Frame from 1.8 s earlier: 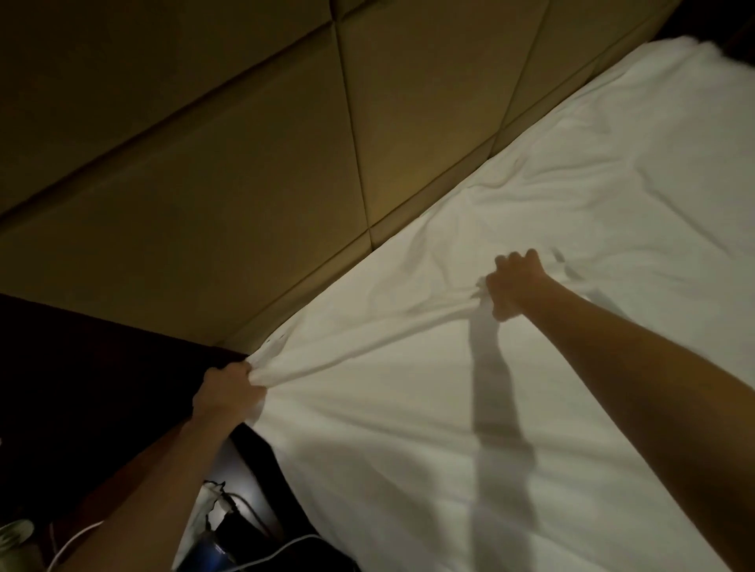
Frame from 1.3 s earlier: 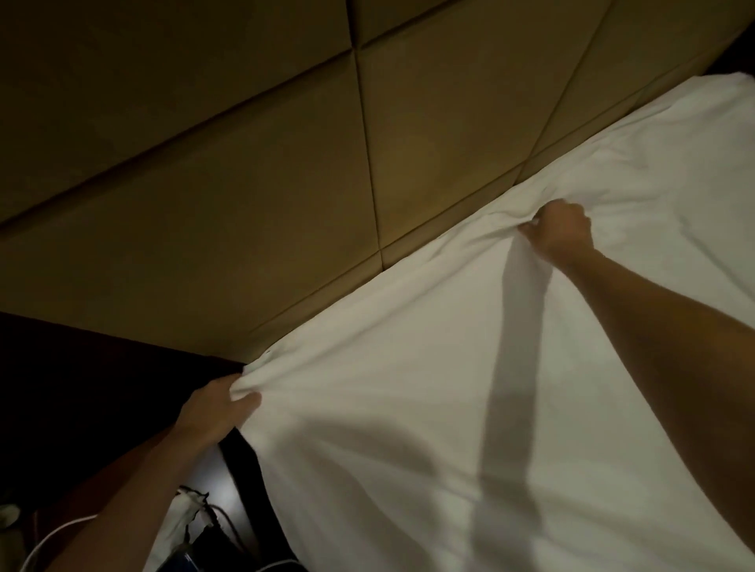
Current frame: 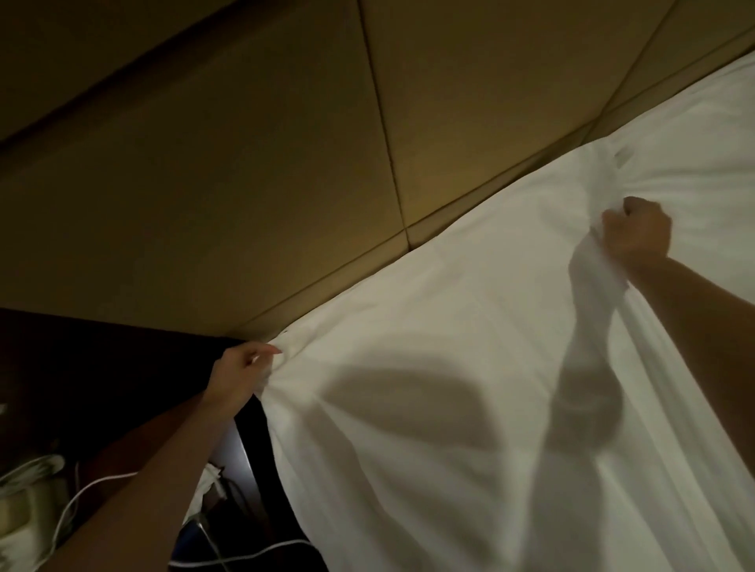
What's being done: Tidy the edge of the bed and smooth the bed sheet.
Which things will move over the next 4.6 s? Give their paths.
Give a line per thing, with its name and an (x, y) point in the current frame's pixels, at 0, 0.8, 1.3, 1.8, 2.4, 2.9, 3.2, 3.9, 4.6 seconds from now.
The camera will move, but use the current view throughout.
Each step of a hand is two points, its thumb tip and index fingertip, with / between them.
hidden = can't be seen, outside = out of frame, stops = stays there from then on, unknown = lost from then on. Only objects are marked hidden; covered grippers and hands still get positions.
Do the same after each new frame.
white bed sheet: (495, 389) (500, 389) (456, 376) (445, 372) (485, 380) (489, 411) (537, 430) (604, 463) outside
left hand: (269, 353)/(284, 353) (247, 375)/(238, 389) (215, 341)/(218, 362) (216, 345)/(207, 364) (247, 381)/(243, 352) (502, 289)/(513, 270) (664, 275)/(672, 257) (674, 264)/(662, 261) outside
right hand: (614, 212)/(617, 220) (346, 349)/(330, 323) (272, 326)/(275, 326) (253, 350)/(260, 354) (299, 351)/(286, 324) (640, 313)/(666, 296) (713, 403)/(719, 409) outside outside

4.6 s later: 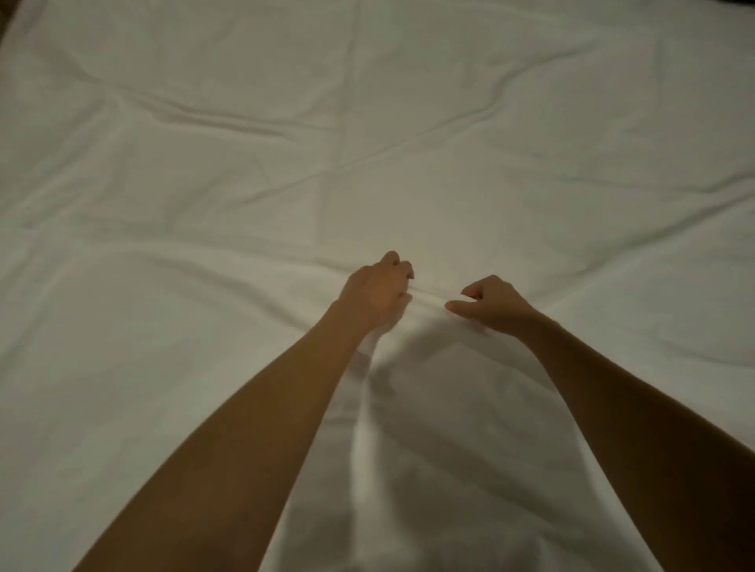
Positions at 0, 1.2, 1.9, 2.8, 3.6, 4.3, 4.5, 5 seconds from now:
white bed sheet: (389, 425) (492, 449) (497, 429) (476, 412) (381, 393) (397, 386) (402, 383) (402, 372)
left hand: (412, 287)/(410, 271) (540, 458)/(526, 399) outside outside outside outside outside outside
right hand: (447, 305)/(479, 312) (642, 400)/(662, 355) outside outside outside outside outside outside

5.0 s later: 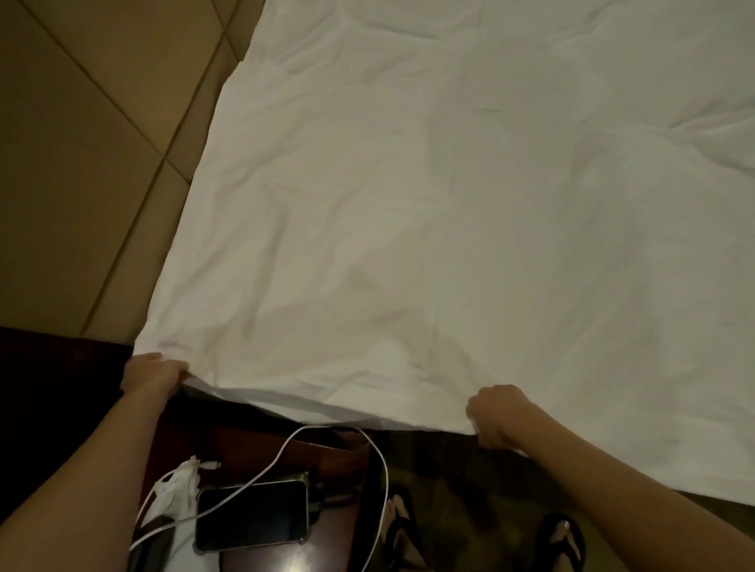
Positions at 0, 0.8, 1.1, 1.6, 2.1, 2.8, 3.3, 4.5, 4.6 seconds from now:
white bed sheet: (484, 277) (540, 284) (540, 284) (540, 284) (540, 284) (540, 284) outside outside outside
left hand: (188, 370)/(170, 365) (508, 301)/(495, 259) outside/(747, 273) outside outside outside outside outside outside
right hand: (479, 423)/(476, 409) (558, 311)/(558, 277) outside outside outside outside outside outside outside

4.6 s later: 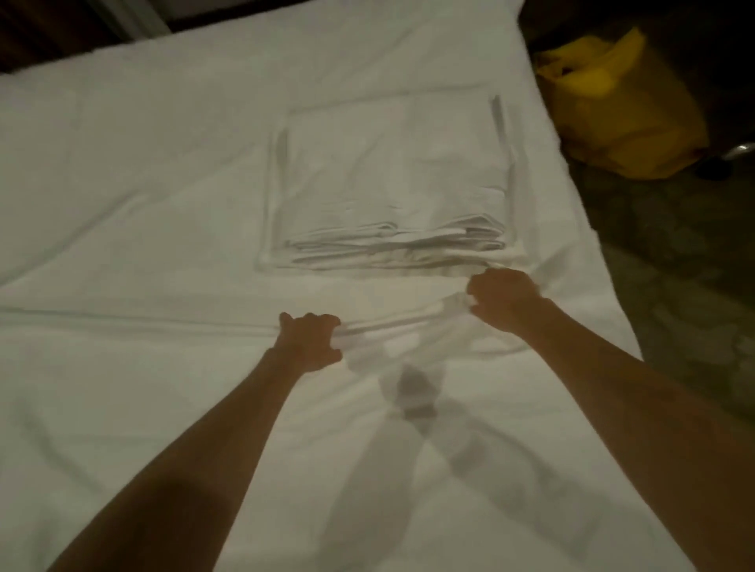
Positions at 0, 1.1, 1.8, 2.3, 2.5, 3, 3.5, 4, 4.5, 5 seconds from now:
white bed sheet: (342, 448) (233, 412) (195, 451) (338, 462) (379, 450) (418, 432) (440, 419) (414, 425) (404, 468) (388, 494)
left hand: (341, 347)/(340, 316) (265, 280)/(259, 261) (324, 445)/(314, 401) (507, 474)/(469, 411) (562, 466)/(527, 404) (489, 288)/(485, 269) (514, 279)/(500, 283) (565, 328)/(536, 273) (594, 480)/(570, 419) outside
right hand: (470, 291)/(470, 283) (416, 257)/(430, 259) (340, 412)/(353, 364) (514, 414)/(519, 370) (586, 354)/(610, 326) (555, 253)/(551, 242) (587, 247)/(608, 249) (612, 311)/(632, 277) (621, 471)/(634, 422) outside

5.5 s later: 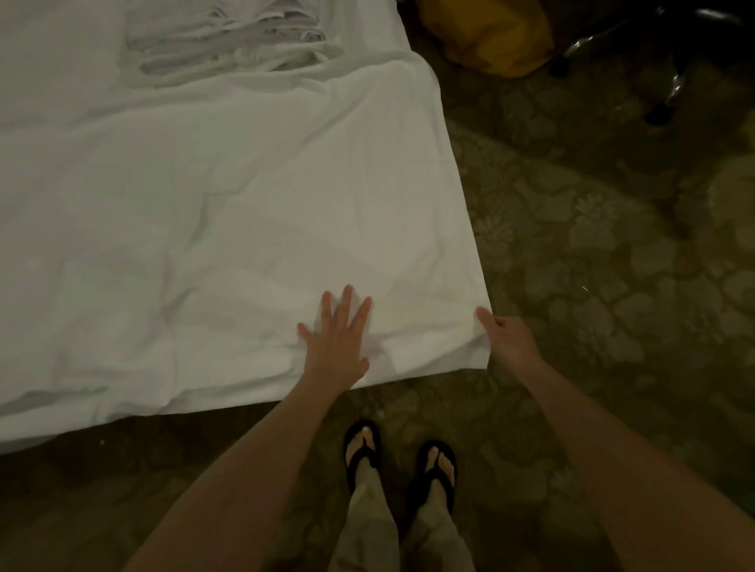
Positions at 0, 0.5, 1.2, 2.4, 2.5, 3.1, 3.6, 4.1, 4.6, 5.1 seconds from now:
white bed sheet: (224, 248) (186, 272) (179, 231) (179, 231) (179, 231) (179, 231) (179, 231) outside outside outside
left hand: (370, 356)/(365, 297) (401, 413)/(385, 340) (322, 430)/(312, 382) outside outside outside outside outside outside outside
right hand: (478, 308)/(475, 334) (454, 341)/(456, 336) (506, 362)/(512, 356) outside outside outside outside outside outside outside

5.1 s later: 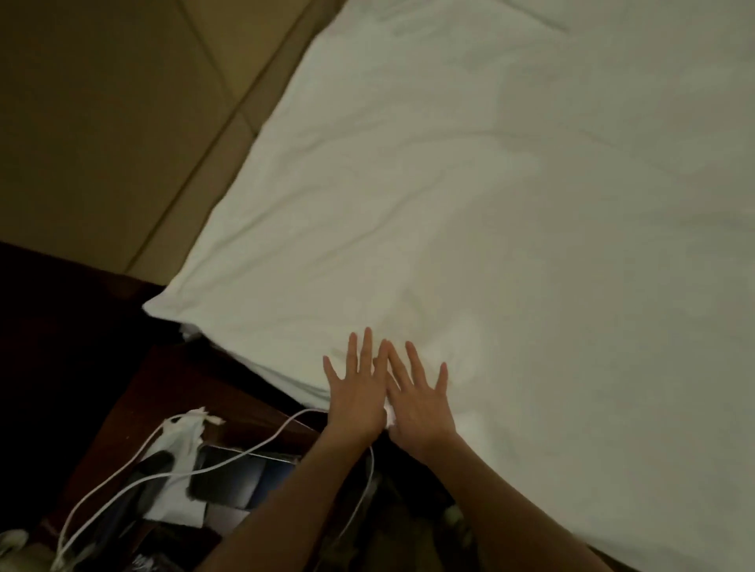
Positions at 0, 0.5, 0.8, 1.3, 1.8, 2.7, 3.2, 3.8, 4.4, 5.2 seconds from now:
white bed sheet: (507, 283) (587, 348) outside stops
left hand: (378, 395)/(381, 333) (577, 489)/(579, 419) outside/(753, 432) outside unknown
right hand: (376, 414)/(380, 354) (630, 490)/(644, 440) outside outside unknown

